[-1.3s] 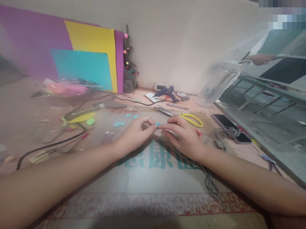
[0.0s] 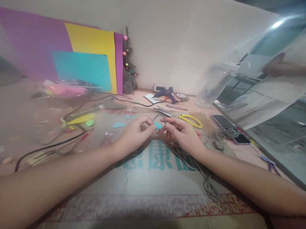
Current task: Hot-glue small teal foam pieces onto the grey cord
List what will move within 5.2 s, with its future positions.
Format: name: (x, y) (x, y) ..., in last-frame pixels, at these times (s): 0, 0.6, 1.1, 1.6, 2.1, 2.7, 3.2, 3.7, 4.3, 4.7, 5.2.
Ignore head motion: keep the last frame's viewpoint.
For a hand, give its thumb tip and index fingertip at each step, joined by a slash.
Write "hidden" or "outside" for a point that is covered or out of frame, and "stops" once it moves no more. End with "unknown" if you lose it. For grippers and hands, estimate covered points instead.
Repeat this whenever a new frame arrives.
small teal foam piece: (158, 126) (159, 128) (160, 128) (158, 124) (159, 127) (159, 126) (160, 126) (157, 135) (160, 131) stops
left hand: (155, 126)/(152, 131) (155, 127)/(153, 132) (158, 128)/(154, 132) (156, 124)/(153, 128) (157, 128)/(153, 132) (157, 127)/(154, 132) (159, 131)/(155, 134) (155, 128)/(163, 117) (158, 128)/(155, 132) (157, 130)/(160, 132) (156, 130)/(154, 136)
right hand: (164, 124)/(160, 123) (162, 126)/(167, 129) (164, 124)/(161, 129) (161, 129)/(160, 129) (162, 126)/(161, 131) (162, 128)/(162, 129) (162, 127)/(164, 129) (159, 135)/(159, 137) (161, 130)/(162, 132) (161, 129)/(162, 131) (163, 128)/(163, 127)

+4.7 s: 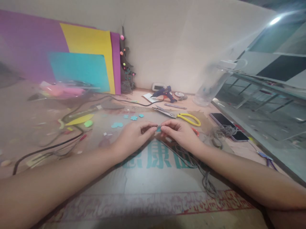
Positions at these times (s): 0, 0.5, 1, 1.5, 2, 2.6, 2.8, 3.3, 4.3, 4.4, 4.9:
left hand: (156, 129)/(158, 131) (154, 129)/(153, 135) (155, 131)/(153, 136) (153, 132)/(153, 136) (155, 133)/(153, 138) (154, 132)/(153, 137) (155, 128)/(157, 130) (159, 130)/(159, 132) (156, 133)/(155, 137) (156, 133)/(155, 137) (157, 131)/(155, 134)

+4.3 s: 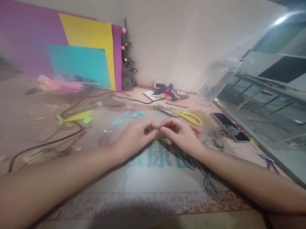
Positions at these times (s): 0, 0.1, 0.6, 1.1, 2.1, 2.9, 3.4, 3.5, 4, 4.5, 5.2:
right hand: (161, 129)/(161, 128) (161, 128)/(161, 129) (161, 126)/(162, 127) (163, 124)/(162, 127) (162, 125)/(162, 129) (160, 127)/(162, 131) (160, 127)/(162, 127) (159, 129)/(162, 128) (159, 129)/(162, 130) (161, 126)/(162, 127) (163, 121)/(162, 129)

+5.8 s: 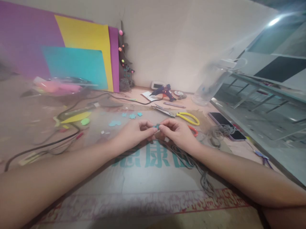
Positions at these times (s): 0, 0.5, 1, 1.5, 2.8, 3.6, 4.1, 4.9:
left hand: (157, 129)/(153, 134) (157, 127)/(153, 133) (157, 126)/(154, 129) (157, 128)/(152, 133) (156, 126)/(153, 131) (155, 125)/(156, 123) (155, 124)/(153, 127) (153, 123)/(149, 128)
right hand: (158, 127)/(159, 130) (161, 122)/(162, 128) (158, 126)/(160, 129) (158, 127)/(162, 129) (157, 126)/(160, 129) (158, 124)/(162, 127) (157, 126)/(162, 128) (164, 116)/(165, 123)

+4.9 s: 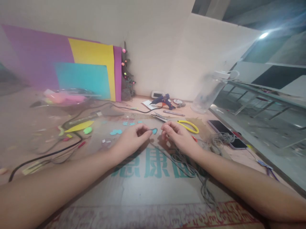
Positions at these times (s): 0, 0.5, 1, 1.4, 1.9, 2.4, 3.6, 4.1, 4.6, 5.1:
grey cord: (192, 172) (190, 169) (190, 168) (189, 168) (190, 165) (190, 165) (190, 166) (189, 167) (188, 169) (189, 170)
dark blue hot glue gun: (163, 101) (163, 101) (164, 99) (178, 91) (179, 129) (177, 131) (177, 132) (186, 120) (168, 93) (162, 100)
right hand: (162, 125)/(164, 131) (174, 108)/(174, 101) (165, 104)/(166, 103) (172, 99)/(171, 102) (173, 135)/(174, 136) (172, 136)/(176, 136) (171, 134)/(176, 136) (179, 125)/(178, 132) (168, 99)/(170, 98) (163, 105)/(164, 105)

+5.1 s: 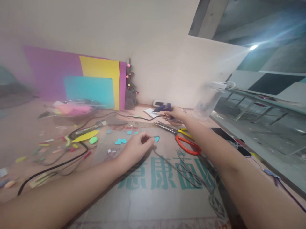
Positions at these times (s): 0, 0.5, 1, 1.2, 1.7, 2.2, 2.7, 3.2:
left hand: (154, 139)/(152, 143) (155, 139)/(152, 144) (156, 140)/(152, 145) (156, 141)/(152, 146) (156, 139)/(153, 142) (157, 143)/(154, 147) (157, 143)/(155, 147) (156, 145)/(154, 148)
right hand: (164, 113)/(166, 114) (169, 122)/(168, 126) (161, 141)/(160, 141) (159, 142)/(160, 143) (159, 140)/(164, 144) (159, 142)/(163, 144) (159, 144)/(160, 144) (160, 140)/(162, 140)

